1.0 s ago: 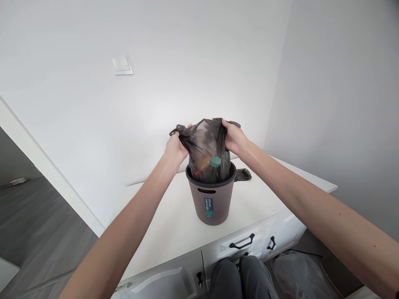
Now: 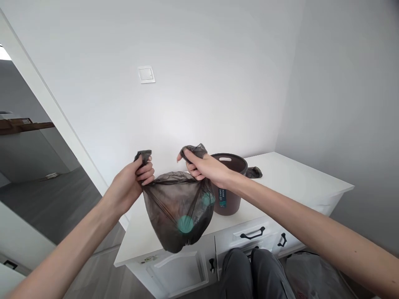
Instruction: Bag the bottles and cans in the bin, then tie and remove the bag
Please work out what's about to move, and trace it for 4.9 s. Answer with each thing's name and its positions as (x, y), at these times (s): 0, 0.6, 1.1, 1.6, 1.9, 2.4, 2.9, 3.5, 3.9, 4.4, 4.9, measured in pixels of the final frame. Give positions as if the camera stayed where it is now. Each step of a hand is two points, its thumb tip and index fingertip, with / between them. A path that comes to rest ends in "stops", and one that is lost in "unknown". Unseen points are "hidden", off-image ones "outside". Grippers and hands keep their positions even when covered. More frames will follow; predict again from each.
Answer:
filled black trash bag: (180, 208) (183, 217) (182, 215) (186, 231) (190, 239) (190, 224) (193, 228) (197, 229) (194, 229) (193, 233) (187, 236)
left hand: (148, 154)/(146, 157) (182, 178)/(180, 175) (173, 171)/(177, 181) (188, 204)/(173, 176) (188, 207)/(169, 187) (181, 205)/(177, 214) (178, 201)/(176, 206) (178, 189)/(187, 205) (185, 181)/(195, 189) (173, 184)/(177, 196) (161, 192)/(166, 202)
right hand: (181, 149)/(180, 161) (177, 191)/(177, 191) (177, 177)/(180, 178) (167, 192)/(165, 202) (167, 186)/(169, 204) (176, 186)/(185, 202) (189, 201)/(185, 205) (204, 191)/(191, 189) (202, 190)/(189, 189) (200, 202)/(188, 203) (221, 218)/(202, 215)

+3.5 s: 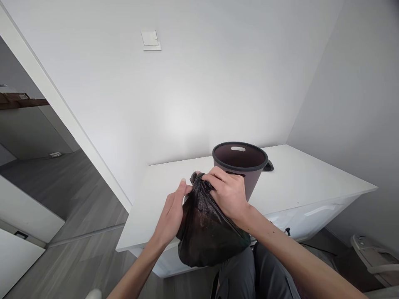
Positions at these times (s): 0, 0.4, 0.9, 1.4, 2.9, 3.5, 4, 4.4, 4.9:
filled black trash bag: (209, 228) (206, 228) (204, 233) (195, 233) (307, 167) (301, 174) stops
left hand: (188, 181)/(198, 199) (196, 171)/(206, 180) (180, 173)/(184, 187) (165, 181)/(170, 192) (192, 196)/(194, 206) (192, 197)/(193, 207) (193, 196)/(193, 208) (195, 195)/(194, 208) (193, 198)/(193, 209)
right hand: (217, 183)/(201, 180) (215, 183)/(198, 180) (214, 197)/(199, 197) (237, 216)/(215, 212) (318, 163)/(321, 170) (289, 188)/(298, 186) (270, 190)/(267, 185) unknown

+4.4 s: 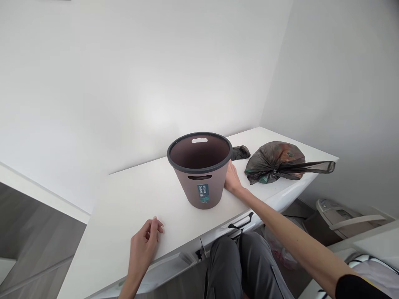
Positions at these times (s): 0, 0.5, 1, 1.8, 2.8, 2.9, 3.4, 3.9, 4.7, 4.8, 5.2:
empty black bin liner: (240, 153) (240, 153) (240, 153) (235, 167) outside outside outside outside hidden hidden hidden
left hand: (158, 218)/(161, 234) (157, 221)/(160, 234) (158, 222)/(161, 234) (155, 224)/(159, 234) (196, 297)/outside (176, 289)/(179, 284) outside/(211, 267) outside outside outside (168, 288)/(176, 258)

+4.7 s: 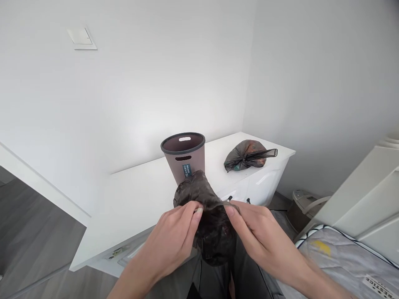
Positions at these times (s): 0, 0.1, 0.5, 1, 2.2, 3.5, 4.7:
mauve plastic waste bin: (184, 157) (184, 157) (184, 157) (184, 157) (184, 157) (184, 170) (183, 169)
empty black bin liner: (206, 214) (206, 222) (181, 223) (141, 189) (173, 136) (185, 151) (181, 154)
left hand: (200, 215)/(206, 221) (196, 210)/(197, 225) (158, 206)/(164, 198) (109, 189)/(113, 177) (130, 144)/(126, 133) (157, 136)/(169, 147) (160, 202)/(158, 190)
right hand: (227, 209)/(243, 234) (227, 217)/(241, 241) (212, 262)/(231, 288) (231, 236)/(244, 257) (178, 134)/(171, 119) (191, 138)/(191, 136) (183, 156)/(187, 154)

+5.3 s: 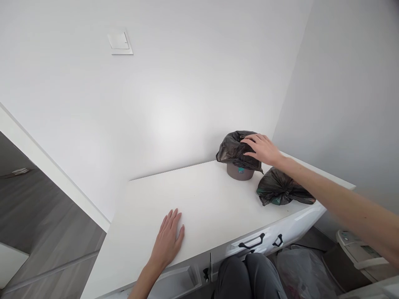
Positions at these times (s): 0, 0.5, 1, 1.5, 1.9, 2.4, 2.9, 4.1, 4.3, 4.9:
filled black trash bag: (282, 189) (282, 189) (282, 189) (282, 189) (282, 189) (282, 189) (282, 189) (290, 190) (265, 196) (216, 207)
left hand: (183, 229)/(182, 213) (183, 229)/(183, 213) (185, 229)/(184, 213) (185, 229)/(185, 214) (185, 228)/(185, 213) (186, 228)/(186, 213) (186, 228)/(185, 213) (186, 228)/(185, 214) (186, 228)/(188, 217) (198, 224)/(194, 216)
right hand: (244, 152)/(242, 145) (230, 202)/(228, 191) (230, 204)/(228, 193) (232, 207)/(231, 196) (233, 208)/(231, 196) (233, 207)/(231, 196) (234, 207)/(232, 196) (280, 192)/(277, 189) (251, 193)/(249, 190) (202, 221)/(199, 214)

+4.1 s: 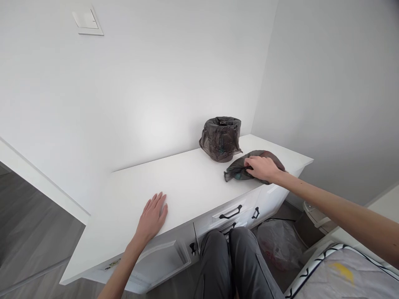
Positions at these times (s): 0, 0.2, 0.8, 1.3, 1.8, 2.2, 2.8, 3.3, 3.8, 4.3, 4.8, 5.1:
filled black trash bag: (257, 166) (237, 173) (193, 185) (190, 187) (189, 189) (186, 191) (189, 189) (191, 190) (185, 192) (191, 196) (195, 198) (192, 193)
orange drink can: hidden hidden hidden hidden hidden hidden hidden hidden hidden (190, 195) (194, 192) (193, 187)
left hand: (166, 207)/(166, 196) (165, 206)/(168, 197) (176, 200)/(173, 195) (172, 201)/(170, 206) (166, 201)/(163, 206) (170, 202)/(166, 201) (166, 213)/(164, 215) (181, 213)/(179, 203) (186, 220)/(190, 212) (183, 211)/(184, 201) (193, 202)/(194, 184) (192, 196)/(193, 184)
right hand: (248, 168)/(247, 166) (224, 170)/(223, 168) (177, 195)/(175, 190) (185, 188)/(183, 185) (194, 172)/(193, 170) (185, 191)/(182, 183) (195, 160)/(200, 166) (201, 164)/(204, 167) (195, 191)/(187, 188) (209, 204)/(202, 203) (210, 202)/(211, 201) (205, 196)/(210, 198)

